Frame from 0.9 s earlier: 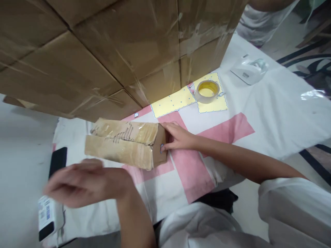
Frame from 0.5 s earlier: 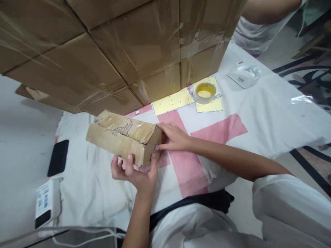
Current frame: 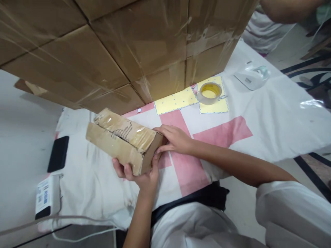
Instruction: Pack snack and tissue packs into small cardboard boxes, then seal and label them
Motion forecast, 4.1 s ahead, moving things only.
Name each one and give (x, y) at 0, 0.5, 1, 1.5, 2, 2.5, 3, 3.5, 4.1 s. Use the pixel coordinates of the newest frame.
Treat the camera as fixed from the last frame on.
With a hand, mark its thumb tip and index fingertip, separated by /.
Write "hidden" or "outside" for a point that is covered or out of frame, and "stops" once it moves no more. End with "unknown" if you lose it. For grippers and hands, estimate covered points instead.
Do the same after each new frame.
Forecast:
small taped cardboard box: (124, 141) (123, 139) (181, 129) outside (248, 39) hidden hidden hidden hidden
small open cardboard box: (32, 88) (32, 88) (32, 88) (32, 88) (32, 88) (32, 88) (51, 84) (46, 87) (41, 100)
blue and white snack pack: hidden hidden hidden hidden hidden hidden (68, 87) (71, 93) (72, 98)
left hand: (155, 155)/(129, 163) (153, 155)/(132, 160) (195, 158)/(198, 170) (199, 148)/(204, 132) (202, 146)/(205, 130) (100, 127)/(102, 127) (81, 98)/(51, 102) (81, 102)/(48, 106) (77, 116)/(45, 119)
right hand: (154, 154)/(152, 131) (153, 151)/(148, 131) (207, 157)/(210, 136) outside (255, 30)/(256, 29) (182, 99)/(189, 109) (68, 106)/(64, 88) (76, 97)/(79, 91) (72, 115)/(79, 101)

